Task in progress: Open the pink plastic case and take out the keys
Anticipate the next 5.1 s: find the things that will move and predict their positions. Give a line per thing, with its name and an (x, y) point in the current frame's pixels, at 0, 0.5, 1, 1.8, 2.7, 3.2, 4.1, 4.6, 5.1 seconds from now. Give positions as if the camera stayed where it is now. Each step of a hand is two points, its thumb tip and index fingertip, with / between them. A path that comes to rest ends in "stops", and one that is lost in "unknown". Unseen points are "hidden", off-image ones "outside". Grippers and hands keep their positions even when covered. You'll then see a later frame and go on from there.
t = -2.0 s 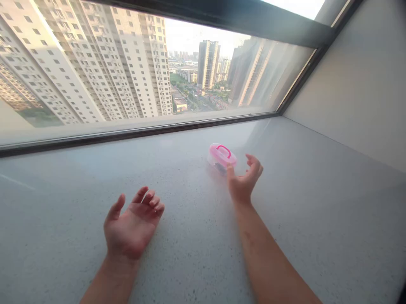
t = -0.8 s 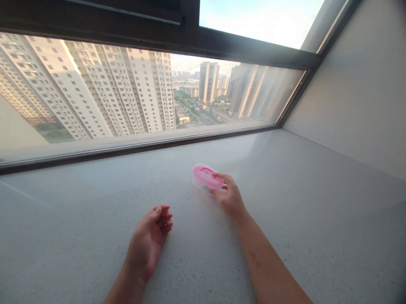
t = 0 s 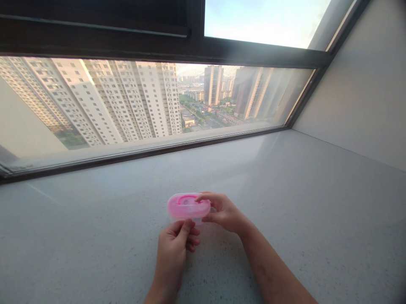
clear plastic case with pink handle: (188, 209) (189, 209) (185, 213) (184, 213) (187, 216) (188, 215) (191, 216) (189, 217) (187, 220)
pink oval tray: (188, 207) (189, 207) (185, 212) (184, 214) (187, 217) (189, 216) (190, 216) (188, 217) (187, 220)
left hand: (192, 218)/(197, 226) (192, 220)/(196, 231) (188, 221)/(191, 241) (189, 220)/(184, 213) (198, 226)/(183, 209) (163, 218)/(162, 215) (177, 212)/(176, 203) (177, 212)/(175, 206) (179, 213)/(175, 209)
right hand: (201, 221)/(195, 203) (202, 223)/(195, 203) (199, 227)/(192, 207) (198, 230)/(197, 184) (201, 205)/(196, 196) (205, 196)/(208, 207) (204, 195)/(211, 206) (202, 197)/(205, 208) (200, 206)/(196, 206)

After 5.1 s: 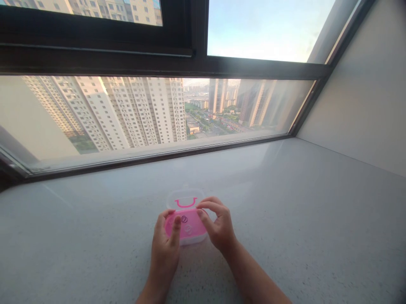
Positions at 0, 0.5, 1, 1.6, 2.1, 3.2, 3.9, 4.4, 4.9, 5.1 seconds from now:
clear plastic case with pink handle: (187, 224) (186, 225) (187, 223) (188, 225) (187, 225) (188, 224) (167, 212) (175, 215) stops
pink oval tray: (187, 224) (186, 223) (189, 219) (188, 214) (186, 217) (202, 208) (170, 243) (170, 256) stops
bunch of metal keys and clips: hidden hidden hidden (192, 229) (190, 229) (187, 231) (169, 220) (175, 223) (173, 225) (173, 226)
left hand: (179, 216)/(176, 213) (179, 217)/(176, 214) (178, 218)/(179, 214) (177, 218)/(180, 212) (176, 218)/(177, 213) (168, 219)/(171, 215) (147, 213)/(150, 209) (162, 212)/(162, 207) (164, 211)/(169, 208) (165, 211)/(168, 207)
right hand: (200, 211)/(196, 210) (201, 216)/(196, 201) (201, 207)/(200, 197) (197, 211)/(198, 203) (194, 220)/(191, 211) (212, 202)/(209, 198) (181, 248)/(173, 220) (193, 212)/(182, 203) (182, 237)/(186, 201) (182, 239)/(185, 201)

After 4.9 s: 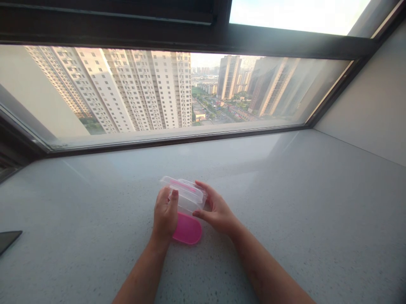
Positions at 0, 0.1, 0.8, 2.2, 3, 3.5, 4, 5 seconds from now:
clear plastic case with pink handle: (185, 196) (185, 195) (185, 199) (186, 196) (194, 191) (191, 192) (197, 184) (207, 178)
pink oval tray: (185, 229) (185, 229) (185, 229) (185, 229) (185, 229) (185, 229) (185, 229) (167, 230)
bunch of metal keys and clips: (186, 204) (186, 204) (183, 207) hidden (186, 209) (186, 209) (186, 209) (165, 206)
left hand: (176, 190)/(181, 189) (177, 191)/(179, 188) (173, 197)/(174, 188) (178, 198)/(166, 180) (178, 200)/(174, 181) (175, 194)/(174, 181) (170, 193)/(167, 179) (188, 205)/(192, 195)
right hand: (194, 215)/(196, 183) (193, 216)/(196, 183) (196, 214)/(191, 187) (203, 203)/(203, 178) (219, 190)/(201, 189) (211, 193)/(198, 184) (204, 193)/(205, 184) (220, 187)/(222, 171)

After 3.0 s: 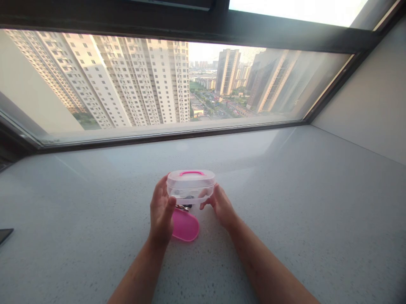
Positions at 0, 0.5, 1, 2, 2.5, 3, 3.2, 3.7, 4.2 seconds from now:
clear plastic case with pink handle: (191, 187) (188, 188) (194, 179) (204, 173) (202, 172) (194, 170) (194, 170) (180, 168) (168, 169)
pink oval tray: (183, 225) (183, 225) (183, 225) (158, 223) (151, 222) (142, 225) stops
bunch of metal keys and clips: (184, 205) (184, 205) (184, 205) (161, 202) (158, 200) (155, 199) (148, 203) stops
left hand: (174, 196)/(171, 176) (172, 190)/(170, 177) (167, 189)/(163, 174) (185, 201)/(189, 191) (163, 197)/(166, 192) (167, 191)/(167, 184) (187, 189)/(190, 175) (186, 177)/(187, 177) (172, 192)/(174, 182)
right hand: (216, 185)/(199, 185) (208, 188)/(196, 179) (202, 189)/(203, 179) (218, 183)/(220, 167) (216, 175)/(210, 176) (210, 177)/(210, 170) (213, 175)/(212, 171) stops

